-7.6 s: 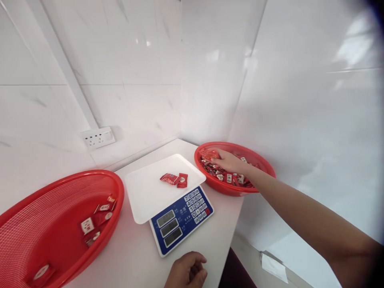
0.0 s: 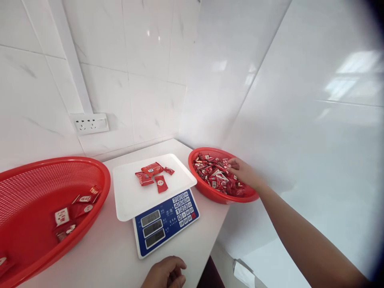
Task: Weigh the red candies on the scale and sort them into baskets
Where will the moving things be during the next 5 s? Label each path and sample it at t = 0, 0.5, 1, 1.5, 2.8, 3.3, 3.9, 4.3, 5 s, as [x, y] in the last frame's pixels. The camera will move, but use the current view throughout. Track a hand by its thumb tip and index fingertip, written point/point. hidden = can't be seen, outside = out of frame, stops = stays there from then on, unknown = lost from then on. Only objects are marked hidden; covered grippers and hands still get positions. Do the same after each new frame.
red candy packet: [144, 178] [144, 178] [144, 178] [144, 178] [144, 178] [144, 178] [144, 178] [144, 178] [152, 184]
red candy with white dots: hidden [170, 180] hidden hidden [170, 188] stops
left hand: [186, 280]/[186, 272] [184, 282]/[187, 272] [183, 282]/[187, 272] [181, 282]/[187, 272] [183, 282]/[187, 272] [184, 283]/[189, 274] [190, 277]/[195, 271] [159, 193]/[159, 184] [157, 188]/[160, 179]
right hand: [227, 168]/[227, 164] [173, 176]/[170, 167] [153, 190]/[149, 175] [140, 198]/[136, 181] [195, 199]/[194, 201] [203, 220]/[205, 234] [202, 225]/[207, 240] [201, 228]/[207, 243] [201, 230]/[205, 244]

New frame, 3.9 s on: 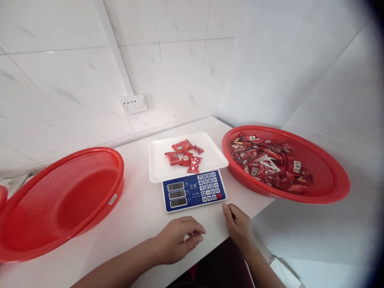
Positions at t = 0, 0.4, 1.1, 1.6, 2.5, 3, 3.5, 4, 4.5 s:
red candy with round white logo: [186, 159] [186, 159] [186, 159] [186, 159] [186, 159] [186, 159] [174, 150] [147, 159] [119, 169]
large red and orange candy packet: [182, 146] [182, 146] [182, 146] [182, 146] [176, 141] [57, 199] stops
red candy with white dots: [194, 165] [194, 165] [194, 165] [194, 165] [194, 165] [194, 165] [194, 165] [194, 165] [188, 157]
left hand: [202, 238]/[208, 236] [181, 166]/[183, 158] [182, 161]/[186, 154] [115, 161]/[119, 162] [166, 146]/[174, 140] [160, 160]/[163, 153] [171, 154]/[179, 148] [148, 163]/[149, 159] [185, 161]/[189, 156]

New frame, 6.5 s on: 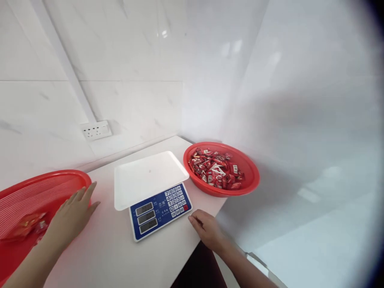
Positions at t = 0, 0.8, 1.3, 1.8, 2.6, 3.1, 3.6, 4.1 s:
red LOVE candy packet: hidden hidden hidden [221, 162] [158, 199] [127, 192] [119, 194] [122, 194]
right hand: [191, 215]/[194, 224] [224, 176]/[224, 173] [218, 164]/[218, 160] [223, 161]/[221, 160] [174, 193]/[161, 191] [158, 189]/[154, 172] [151, 168]/[152, 175] [149, 169]/[152, 176]

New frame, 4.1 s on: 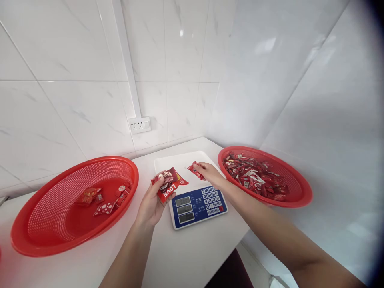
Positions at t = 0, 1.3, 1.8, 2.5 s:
red LOVE candy packet: [169, 183] [178, 190] [178, 164] [178, 164]
dark red candy with white label: [199, 173] hidden [187, 174] [181, 180]
left hand: [163, 178]/[165, 174] [176, 182]/[176, 179] [164, 177]/[158, 169] [166, 180]/[161, 171]
right hand: [193, 164]/[193, 171] [185, 181]/[180, 175] [191, 169]/[190, 162] [186, 187]/[182, 186]

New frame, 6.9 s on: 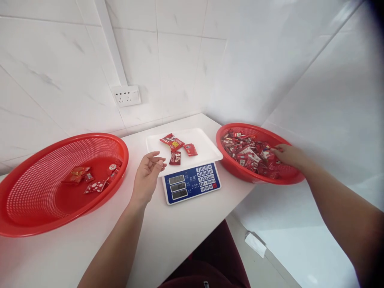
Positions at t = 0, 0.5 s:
right hand: [270, 148]/[273, 149] [259, 170]/[255, 156]

